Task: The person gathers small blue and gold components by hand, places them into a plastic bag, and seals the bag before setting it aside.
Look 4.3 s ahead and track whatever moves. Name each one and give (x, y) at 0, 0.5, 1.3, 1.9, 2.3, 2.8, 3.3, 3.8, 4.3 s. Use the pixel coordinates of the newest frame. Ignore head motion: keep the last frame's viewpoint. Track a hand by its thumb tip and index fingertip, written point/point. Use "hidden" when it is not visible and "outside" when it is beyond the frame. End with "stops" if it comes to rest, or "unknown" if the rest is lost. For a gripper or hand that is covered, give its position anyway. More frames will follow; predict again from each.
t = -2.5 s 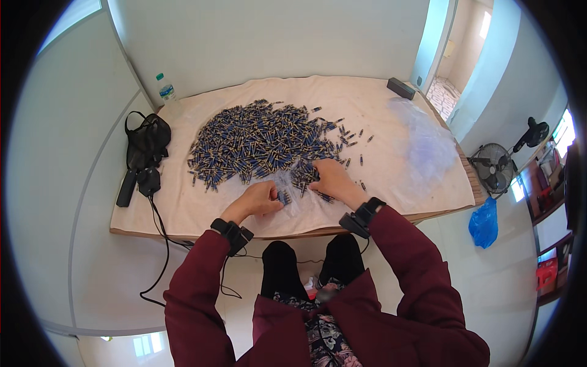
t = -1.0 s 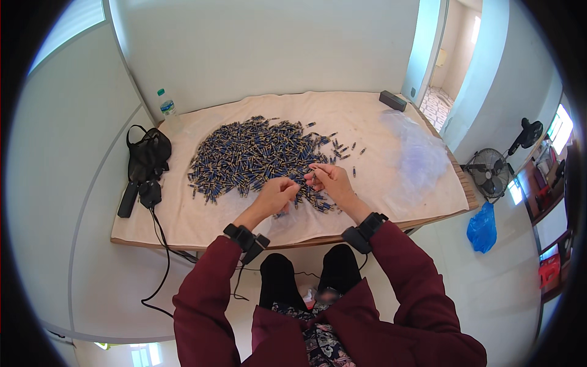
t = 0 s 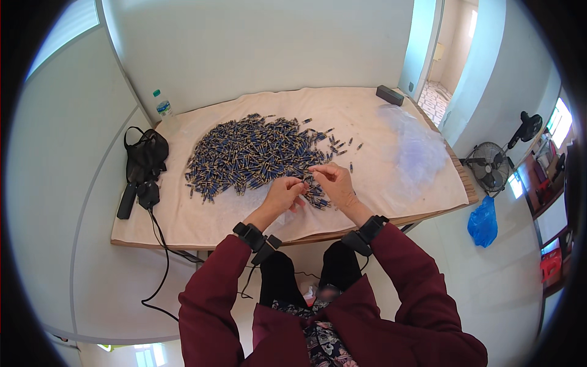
clear plastic zip bag: (286, 217) (286, 217) (276, 206) (277, 207) (278, 206) (277, 209) (277, 211) (280, 208) (281, 216)
few blue and gold components: (307, 178) (302, 183) (301, 193) (285, 209) (282, 211) hidden hidden hidden hidden
left hand: (301, 183)/(306, 186) (297, 182)/(298, 183) (277, 192)/(275, 191) (273, 214)/(268, 213) (274, 214)/(269, 214) (269, 219)/(267, 209) (271, 225)/(269, 213) (275, 220)/(272, 211) (288, 189)/(279, 187)
right hand: (315, 174)/(311, 168) (309, 184)/(306, 176) (306, 190)/(305, 190) (293, 209)/(293, 210) (291, 214)/(290, 211) (290, 218)/(291, 213) (286, 218)/(293, 214) (288, 217)/(293, 212) (293, 178)/(295, 171)

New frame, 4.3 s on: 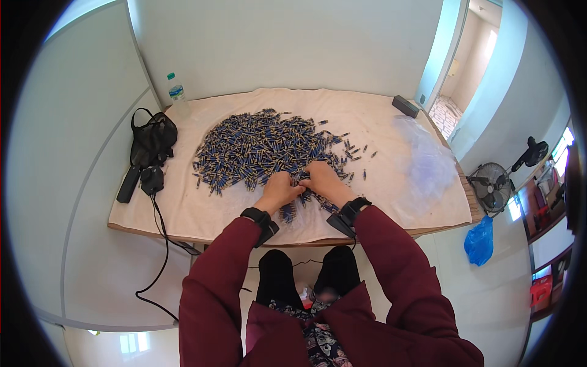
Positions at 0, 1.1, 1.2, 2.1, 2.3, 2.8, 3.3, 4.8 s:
few blue and gold components: (302, 179) (329, 180) (328, 180) (310, 195) (310, 208) (299, 216) (294, 217) hidden
left hand: (299, 188)/(291, 185) (326, 182)/(326, 185) (325, 183)/(325, 186) (293, 199)/(290, 202) (281, 216)/(273, 214) (282, 224)/(276, 222) (281, 221)/(276, 221) (277, 210)/(283, 204)
right hand: (306, 178)/(308, 171) (333, 174)/(330, 173) (331, 174)/(328, 173) (315, 195)/(311, 193) (315, 206)/(313, 204) (304, 218)/(303, 216) (300, 224)/(302, 217) (299, 210)/(299, 208)

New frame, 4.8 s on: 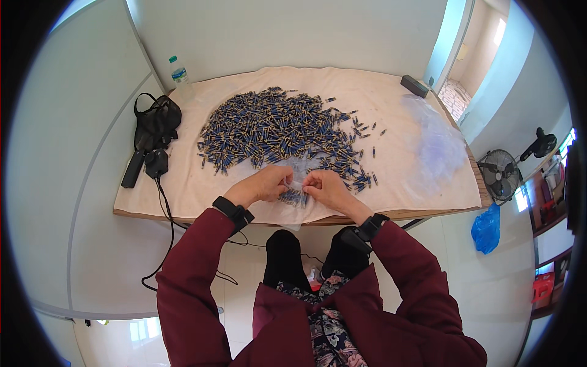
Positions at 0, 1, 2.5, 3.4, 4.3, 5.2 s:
clear plastic zip bag: (293, 197) (293, 207) (387, 99) (381, 92) stops
left hand: (284, 189)/(289, 182) (288, 193)/(284, 196) (279, 192)/(273, 192) (277, 197)/(272, 196) (324, 217)/(315, 216) (253, 271)/(247, 271)
right hand: (306, 189)/(306, 187) (303, 194)/(301, 192) (392, 85)/(393, 85) (388, 74)/(385, 66) (384, 204)/(383, 197) (390, 197)/(390, 195)

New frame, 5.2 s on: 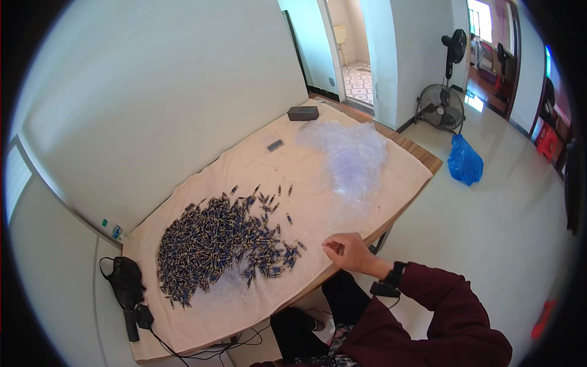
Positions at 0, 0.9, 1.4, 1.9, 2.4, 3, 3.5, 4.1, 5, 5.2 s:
loose heap of blue and gold components: (273, 260) (273, 260) (273, 260) (273, 260) (273, 260) (273, 260) (273, 260) (257, 257) (250, 223) (248, 232)
left hand: (278, 355)/(273, 357) (306, 339)/(302, 341) (312, 325)/(309, 327) (305, 318)/(302, 320) (319, 349)/(317, 350) (309, 354)/(306, 354) (286, 351)/(283, 352) (287, 309)/(283, 302) (297, 311)/(296, 304) (295, 308)/(290, 302)
right hand: (326, 249)/(326, 246) (342, 254)/(341, 256) (346, 260)/(346, 260) (343, 259)/(344, 259) (346, 262)/(342, 255) (314, 254)/(305, 241) (265, 262)/(251, 244) (270, 287)/(248, 285) (229, 210)/(227, 200) (236, 228)/(229, 217)

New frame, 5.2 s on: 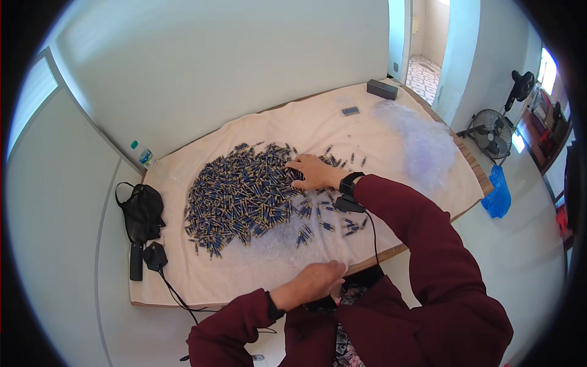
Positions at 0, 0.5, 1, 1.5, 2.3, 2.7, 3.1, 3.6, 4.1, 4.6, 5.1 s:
clear plastic zip bag: hidden hidden hidden hidden hidden (415, 199) (374, 225) (337, 242) (327, 259) (325, 229) (315, 245)
loose heap of blue and gold components: (307, 188) (331, 205) (328, 195) (328, 202) (339, 202) stops
left hand: (340, 281)/(338, 273) (341, 283)/(338, 276) (325, 243)/(322, 225) (318, 220)/(310, 189) (309, 204)/(308, 188) (335, 236)/(337, 217) (338, 243)/(336, 223) (331, 246)/(326, 229) (311, 243)/(306, 246) (315, 248)/(310, 254) (325, 249)/(318, 248)
right hand: (295, 181)/(288, 167) (327, 246)/(311, 238) (315, 193)/(302, 175) (319, 208)/(319, 194) (408, 206)/(414, 192) (415, 207)/(424, 201) (383, 220)/(380, 221) (343, 246)/(348, 243) (328, 265)/(327, 249) (346, 244)/(352, 241) (342, 267)/(338, 259)

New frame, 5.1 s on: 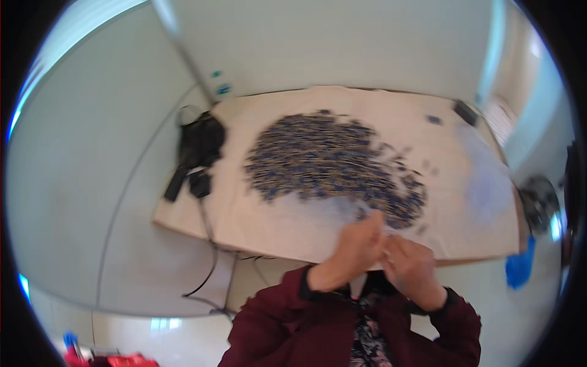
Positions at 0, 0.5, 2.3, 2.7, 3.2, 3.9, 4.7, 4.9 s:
clear plastic zip bag: (374, 225) (381, 214) (357, 212) (381, 227) (385, 233) (388, 228) (355, 225) (355, 225)
loose heap of blue and gold components: (402, 202) (402, 202) (402, 202) (402, 202) (402, 202) (410, 193) (396, 204) (399, 207)
left hand: (382, 232)/(377, 229) (394, 228)/(389, 221) (347, 229)/(331, 189) (378, 247)/(363, 205) (386, 252)/(372, 214) (383, 250)/(371, 219) (352, 242)/(346, 201) (342, 246)/(343, 206)
right hand: (387, 256)/(389, 247) (394, 240)/(396, 240) (381, 216)/(377, 207) (369, 232)/(364, 219) (392, 221)/(391, 211) (408, 177)/(403, 166) (399, 221)/(390, 211) (409, 226)/(401, 212)

